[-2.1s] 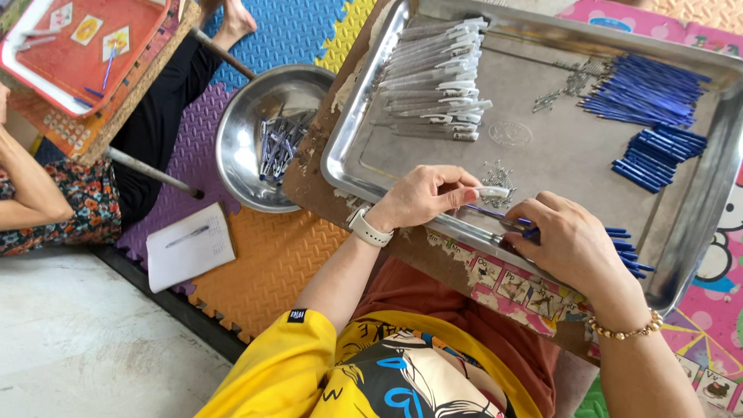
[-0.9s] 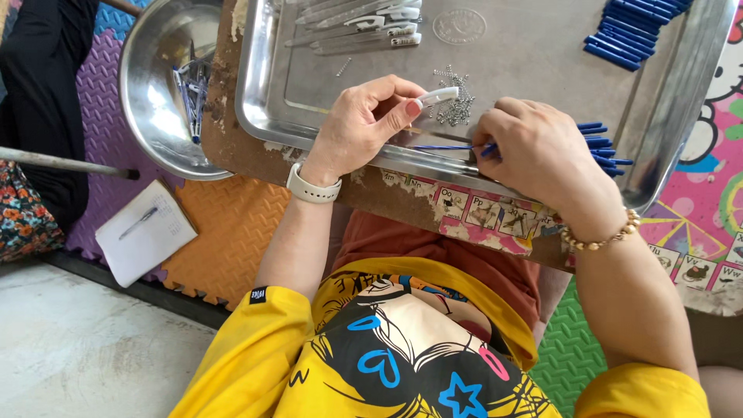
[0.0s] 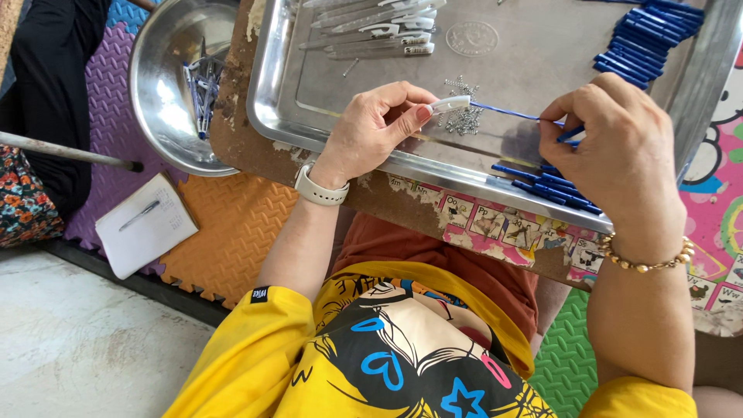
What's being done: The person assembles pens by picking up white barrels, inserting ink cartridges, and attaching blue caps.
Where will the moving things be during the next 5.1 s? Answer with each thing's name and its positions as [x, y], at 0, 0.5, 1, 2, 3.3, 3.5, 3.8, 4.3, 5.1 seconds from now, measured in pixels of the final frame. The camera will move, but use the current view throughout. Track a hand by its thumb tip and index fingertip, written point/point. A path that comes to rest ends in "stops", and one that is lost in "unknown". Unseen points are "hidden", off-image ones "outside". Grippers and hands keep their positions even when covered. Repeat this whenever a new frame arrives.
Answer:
white pen barrel: [443, 106] [442, 107] [447, 108] [453, 129] [445, 118] [435, 103] [447, 124] stops
blue ink cartridge: [511, 113] [520, 110] [514, 117] [509, 132] [489, 118] hidden hidden hidden hidden
blue pen cap: [570, 135] [592, 134] [580, 138] [550, 137] [554, 125] [540, 122] [520, 116] [492, 122] [488, 130]
left hand: [431, 112]/[441, 111] [430, 112]/[440, 111] [433, 114]/[442, 114] [447, 131]/[450, 124] [434, 124]/[447, 113] [417, 115]/[431, 109] [437, 129]/[449, 121] stops
right hand: [553, 116]/[555, 122] [567, 118]/[570, 121] [563, 121]/[564, 125] [547, 140]/[553, 131] [523, 119]/[534, 103] [551, 119]/[541, 109] [521, 128]/[493, 99] [502, 135]/[493, 121] [507, 132]/[493, 124]

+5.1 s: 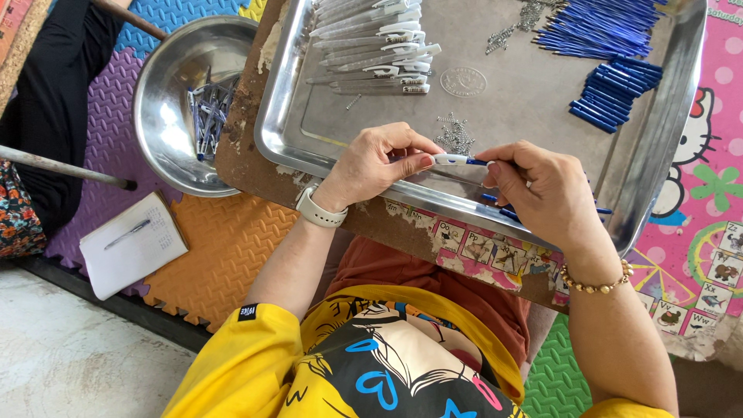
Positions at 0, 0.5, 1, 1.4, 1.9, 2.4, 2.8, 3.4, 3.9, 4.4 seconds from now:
white pen barrel: [441, 159] [445, 151] [443, 154] [448, 155] [454, 152] [454, 152] [170, 111] hidden hidden hidden
blue pen cap: [479, 163] [490, 146] [481, 148] [475, 154] [490, 144] [489, 146] [161, 84] hidden hidden hidden
left hand: [438, 162]/[443, 153] [432, 161]/[444, 148] [434, 163]/[444, 151] [437, 165]/[448, 156] [436, 165]/[451, 151] [435, 163]/[449, 146] [174, 133]/[196, 141] [336, 100]/[333, 101] [421, 153]/[414, 154] [394, 70]/[386, 56]
right hand: [496, 166]/[484, 158] [508, 151]/[506, 141] [493, 146]/[498, 152] [474, 154]/[477, 154] [490, 145]/[488, 143] [490, 150]/[488, 144] [498, 154]/[490, 149] [488, 159]/[482, 153] [467, 173]/[467, 160] [479, 163]/[475, 159]

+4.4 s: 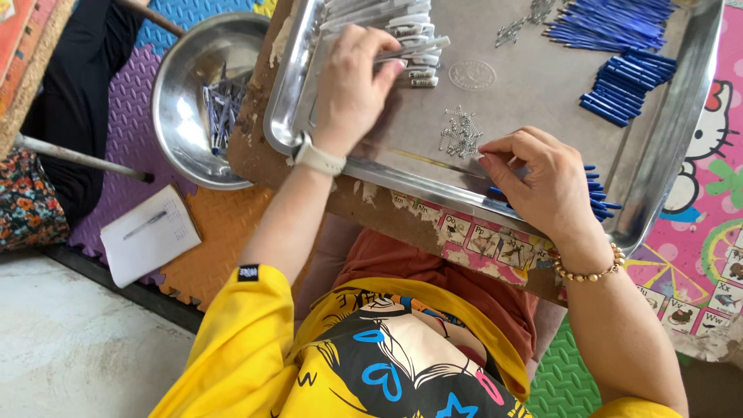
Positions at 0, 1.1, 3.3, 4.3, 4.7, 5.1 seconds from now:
white pen barrel: [406, 50] [450, 138] [434, 126] [435, 120] stops
bunch of blue ink cartridges: [609, 23] [609, 23] hidden [494, 24] [538, 89] [523, 105]
left hand: [402, 63]/[394, 49] [437, 140]/[444, 135] [424, 136]/[430, 121] stops
right hand: [485, 156]/[482, 152] [496, 144]/[495, 140] unknown

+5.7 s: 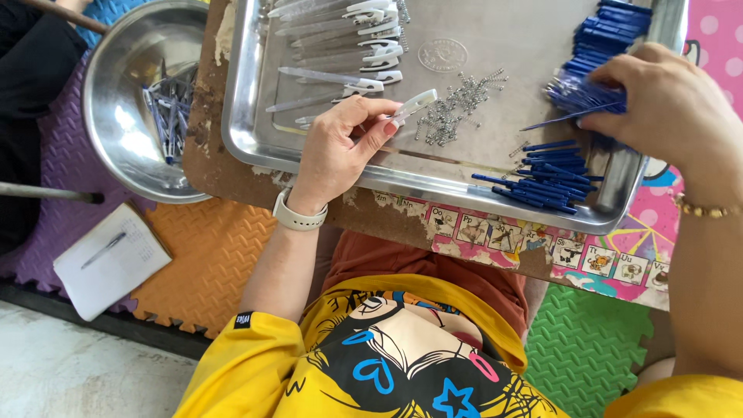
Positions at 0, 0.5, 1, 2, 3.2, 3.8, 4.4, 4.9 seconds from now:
white pen barrel: [410, 108] [408, 108] [408, 108] [421, 122] [429, 138] [390, 122] [424, 137] [427, 143]
bunch of blue ink cartridges: [586, 96] [618, 112] stops
blue ink cartridge: hidden hidden hidden [518, 138] [493, 113] hidden hidden hidden
blue pen cap: hidden hidden hidden hidden hidden [543, 167] [499, 138] [479, 138]
left hand: [396, 124]/[402, 110] [395, 126]/[398, 113] [394, 126]/[399, 112] [409, 134]/[413, 122] [416, 150]/[423, 142] [379, 142]/[384, 130] [416, 148]/[418, 136] [418, 152]/[421, 140]
right hand: [581, 122]/[598, 80] [404, 64]/outside [412, 55]/[419, 38] [518, 138]/[523, 138] [488, 94]/[475, 116] [508, 173]/[514, 165] [484, 145]/[485, 132] [468, 138]/[467, 133]

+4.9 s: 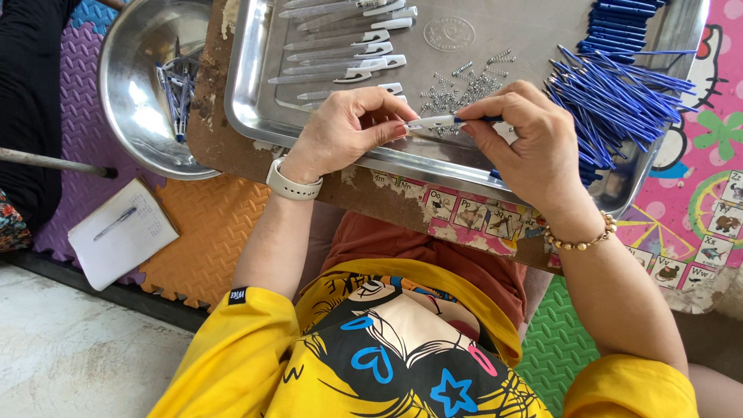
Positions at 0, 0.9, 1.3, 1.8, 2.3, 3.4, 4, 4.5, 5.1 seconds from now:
white pen barrel: [425, 122] [425, 127] [428, 123] [174, 41] hidden hidden hidden hidden hidden
cluster of small metal springs: [482, 82] [482, 82] [482, 82] [482, 82] [482, 82] [482, 82] [447, 100] [482, 90] [482, 90]
blue pen cap: [478, 118] [457, 120] [461, 118] hidden hidden hidden hidden hidden hidden
white pen barrel: hidden [357, 103] [357, 103] [357, 103] [357, 103] [402, 75] [402, 75] [409, 83] [409, 81]
left hand: [415, 130]/[418, 119] [412, 134]/[422, 126] [411, 129]/[422, 125] [196, 79]/[190, 61] [134, 110]/[110, 100] [395, 83]/[390, 80] [398, 84]/[392, 81] [402, 93]/[398, 90] [402, 93]/[397, 90]
right hand: [468, 119]/[466, 113] [453, 122]/[454, 114] [460, 120]/[462, 111] [524, 110]/[509, 102] [568, 82]/[551, 76] [495, 102]/[494, 96] [446, 68]/[447, 71] [446, 51]/[447, 44] [438, 65]/[444, 58]

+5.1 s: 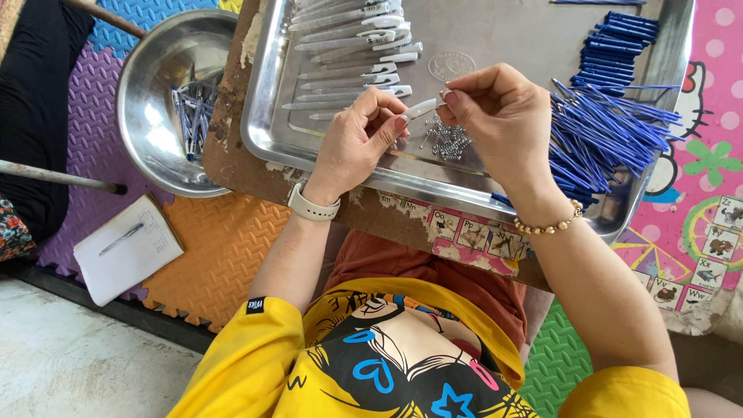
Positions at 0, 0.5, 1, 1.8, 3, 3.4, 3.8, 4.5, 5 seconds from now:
white pen barrel: [416, 110] [411, 117] [428, 136] [433, 143] [417, 139] [432, 153] [432, 152] [435, 152] [433, 144]
blue ink cartridge: hidden [543, 161] [534, 151] [469, 145] hidden hidden hidden hidden hidden
blue pen cap: hidden hidden hidden hidden [514, 198] [486, 172] [484, 160] [485, 160] [480, 143]
left hand: [409, 121]/[404, 118] [404, 129]/[406, 122] [422, 141]/[419, 136] [427, 146]/[423, 143] [405, 146]/[410, 136] [425, 156]/[427, 150] [424, 153]/[425, 151] [427, 155]/[427, 151] [419, 151]/[431, 142]
right hand: [443, 96]/[448, 90] [546, 117]/[548, 114] [533, 151]/[538, 152] [480, 141]/[477, 142] [505, 200]/[512, 193] [485, 178]/[492, 177] [475, 163]/[479, 158] [477, 160]/[472, 155] [499, 144]/[500, 139]

